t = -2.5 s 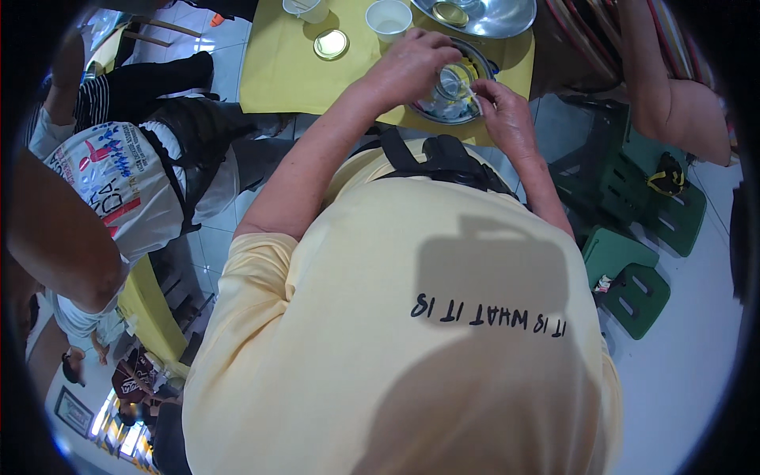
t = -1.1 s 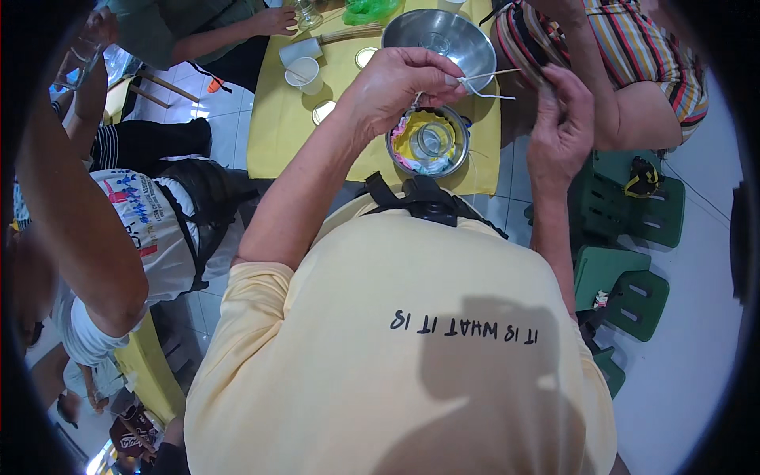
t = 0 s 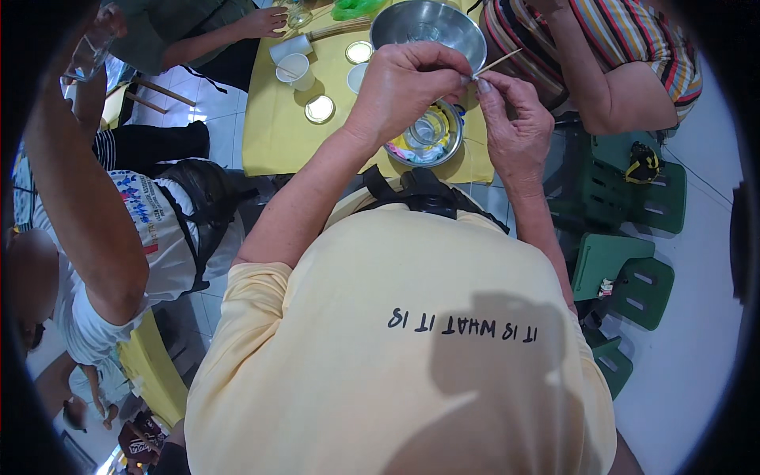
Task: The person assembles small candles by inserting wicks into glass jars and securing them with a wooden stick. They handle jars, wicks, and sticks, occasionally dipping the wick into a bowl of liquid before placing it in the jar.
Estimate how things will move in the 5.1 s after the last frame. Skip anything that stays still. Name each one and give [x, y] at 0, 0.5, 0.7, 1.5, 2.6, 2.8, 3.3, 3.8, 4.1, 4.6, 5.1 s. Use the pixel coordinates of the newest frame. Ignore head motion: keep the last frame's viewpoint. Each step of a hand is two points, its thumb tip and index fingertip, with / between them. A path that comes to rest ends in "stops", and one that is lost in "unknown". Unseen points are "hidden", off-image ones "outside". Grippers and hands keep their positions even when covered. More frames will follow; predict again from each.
thin wooden stick: [481, 71] [476, 70] [477, 73] [465, 68] [458, 66] [458, 67] [446, 87] [450, 89] [445, 82] [440, 88] [426, 85]
white candle wick: [470, 78] [471, 76] [471, 78] [461, 74] [451, 66] [450, 70] [444, 71] [446, 71] [444, 76] [444, 82] [447, 76]
left hand: [462, 80]/[469, 71] [459, 76]/[464, 66] [461, 79]/[467, 67] [453, 75]/[460, 63] [455, 74]/[458, 60] [447, 75]/[454, 64] [447, 75]/[452, 68] [444, 75]/[452, 68] [442, 81]/[450, 74] [440, 81]/[445, 77] [441, 71]/[446, 69]
right hand: [483, 88]/[483, 79] [481, 87]/[486, 79] [478, 87]/[483, 79] [471, 78]/[471, 72] [464, 75]/[464, 68] [465, 72]/[459, 70] [459, 75]/[453, 74] [460, 81]/[459, 75] [455, 84]/[456, 77] [454, 87]/[455, 77] [460, 84]/[460, 71]

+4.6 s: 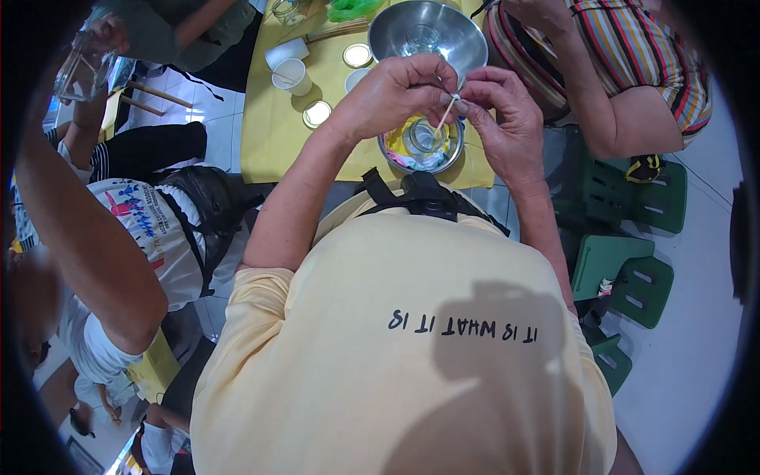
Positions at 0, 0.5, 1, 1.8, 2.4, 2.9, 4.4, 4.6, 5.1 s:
thin wooden stick: [451, 102] [436, 98] [438, 107] [434, 108] [437, 111] [431, 111] [475, 84] [468, 81] [466, 82]
left hand: [451, 95]/[456, 91] [452, 85]/[457, 82] [456, 92]/[465, 85] [446, 94]/[459, 90] [450, 96]/[457, 90] [449, 96]/[454, 90] [459, 87]/[461, 75] [455, 89]/[459, 79] [458, 87]/[451, 79]

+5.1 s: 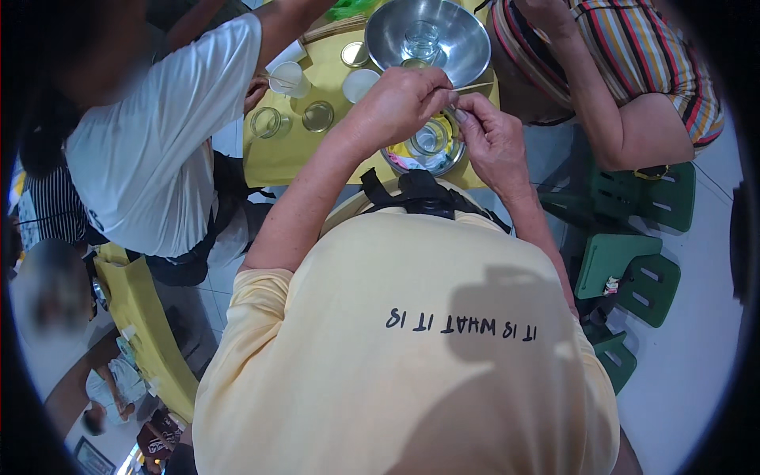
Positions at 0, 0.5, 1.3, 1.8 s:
thin wooden stick: [458, 89] [444, 80] [434, 62] [444, 57]
white candle wick: [452, 110] [441, 96] [474, 69] [485, 70]
left hand: [450, 95]/[443, 86] [439, 83]/[441, 82] [415, 58]/[440, 63] [456, 92]/[462, 90]
right hand: [460, 116]/[457, 107] [464, 101]/[463, 82] [481, 81]/[475, 71] [481, 80]/[473, 65]

